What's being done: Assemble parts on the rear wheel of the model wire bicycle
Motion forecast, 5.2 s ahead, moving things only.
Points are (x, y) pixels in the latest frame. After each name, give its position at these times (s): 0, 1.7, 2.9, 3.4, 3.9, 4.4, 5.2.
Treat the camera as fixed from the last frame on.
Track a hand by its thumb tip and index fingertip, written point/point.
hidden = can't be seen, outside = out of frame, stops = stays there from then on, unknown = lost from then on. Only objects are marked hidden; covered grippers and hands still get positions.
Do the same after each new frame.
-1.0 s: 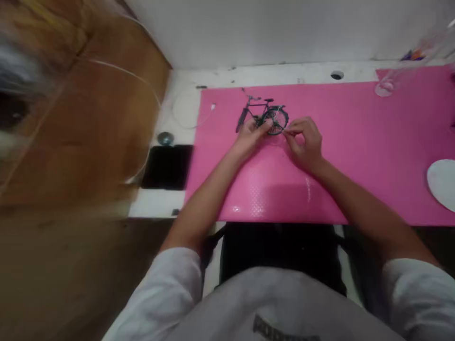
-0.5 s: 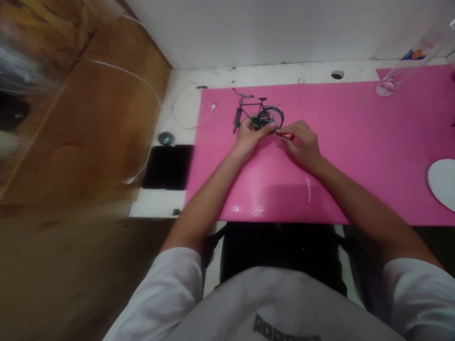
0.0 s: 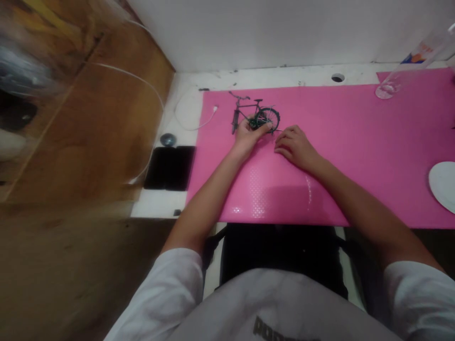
black model wire bicycle: (255, 116) (204, 98) (254, 117) (257, 121) (256, 121) (257, 121) (260, 123)
left hand: (274, 122)/(262, 119) (214, 90)/(214, 99) (275, 127)/(261, 119) (278, 130)/(263, 120) (277, 129)/(264, 120) (277, 130)/(264, 122) (281, 134)/(267, 125)
right hand: (274, 149)/(272, 151) (364, 93)/(353, 85) (289, 129)/(287, 130) (289, 132)/(285, 131) (289, 134)/(285, 133) (289, 133)/(285, 133) (284, 134)/(282, 128)

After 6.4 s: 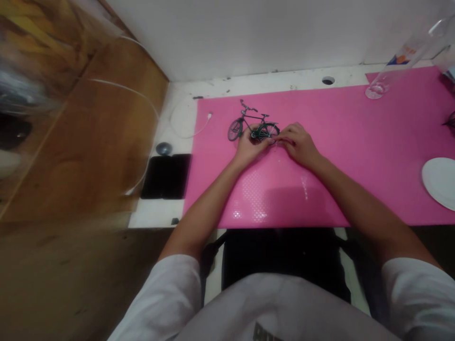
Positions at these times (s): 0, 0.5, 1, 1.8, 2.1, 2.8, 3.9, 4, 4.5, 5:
left hand: (272, 140)/(263, 128) (275, 142)/(264, 129) (273, 143)/(267, 130) (265, 129)/(254, 127) (265, 132)/(255, 127) (266, 135)/(257, 128) (276, 142)/(267, 128) stops
right hand: (277, 140)/(272, 142) (276, 140)/(274, 141) (275, 141)/(275, 140) (281, 161)/(279, 158) (282, 165)/(280, 163) (278, 164)/(276, 165) (274, 138)/(274, 138) stops

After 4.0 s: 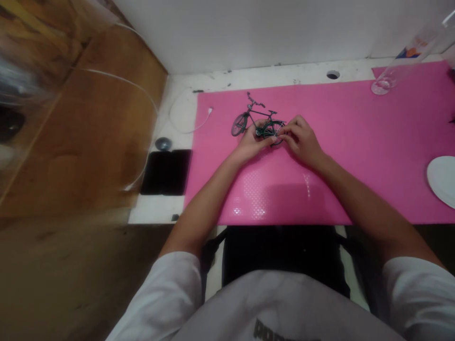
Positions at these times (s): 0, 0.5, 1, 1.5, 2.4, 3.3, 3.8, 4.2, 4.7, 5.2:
black model wire bicycle: (259, 123) (260, 124) (260, 124) (260, 124) (259, 124) (259, 124) (260, 124) (248, 117) (240, 116) (245, 118)
left hand: (278, 139)/(269, 124) (278, 139)/(270, 124) (277, 139)/(269, 126) (278, 139)/(269, 125) (278, 139)/(269, 124) (278, 139)/(270, 125) (279, 140)/(271, 126) (273, 132)/(262, 117) (261, 122)/(247, 112) unknown

